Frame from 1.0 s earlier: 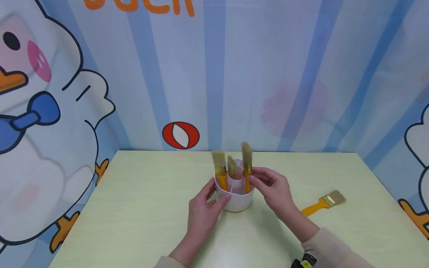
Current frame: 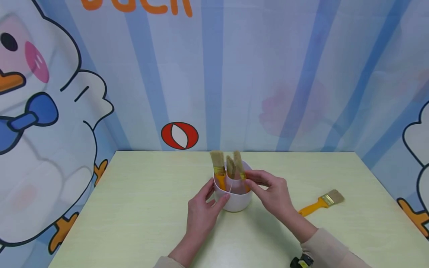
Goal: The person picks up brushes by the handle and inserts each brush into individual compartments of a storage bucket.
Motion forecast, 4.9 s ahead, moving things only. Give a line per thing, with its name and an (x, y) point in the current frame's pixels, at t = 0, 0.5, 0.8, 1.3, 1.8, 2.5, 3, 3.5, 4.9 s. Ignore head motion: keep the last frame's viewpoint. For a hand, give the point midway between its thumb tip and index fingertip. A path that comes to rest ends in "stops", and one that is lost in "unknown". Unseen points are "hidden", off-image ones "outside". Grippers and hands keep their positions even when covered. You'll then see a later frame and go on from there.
paintbrush with orange handle: (322, 203) (322, 203) (322, 203) (322, 203) (322, 203) (322, 203) (322, 203) (319, 203) (311, 199)
right hand: (242, 175) (244, 173) (244, 174) (247, 176) (258, 177) (271, 181) (280, 185) (298, 193) (298, 197)

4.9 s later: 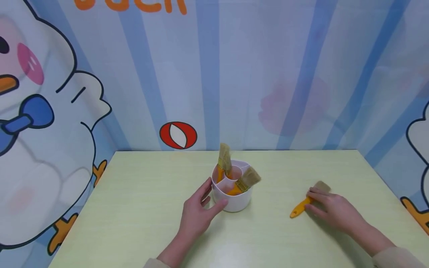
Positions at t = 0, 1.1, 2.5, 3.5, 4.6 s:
paintbrush with orange handle: (311, 199) (299, 200) (296, 196) (296, 195) (290, 194)
right hand: (298, 197) (288, 195) stops

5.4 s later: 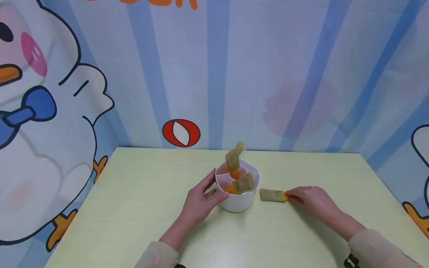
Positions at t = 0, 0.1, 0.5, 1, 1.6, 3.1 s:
paintbrush with orange handle: (287, 197) (287, 196) (285, 182) (278, 161) (265, 151) (252, 164)
right hand: (282, 192) (282, 191) (280, 180) (271, 162) (260, 151) (251, 170)

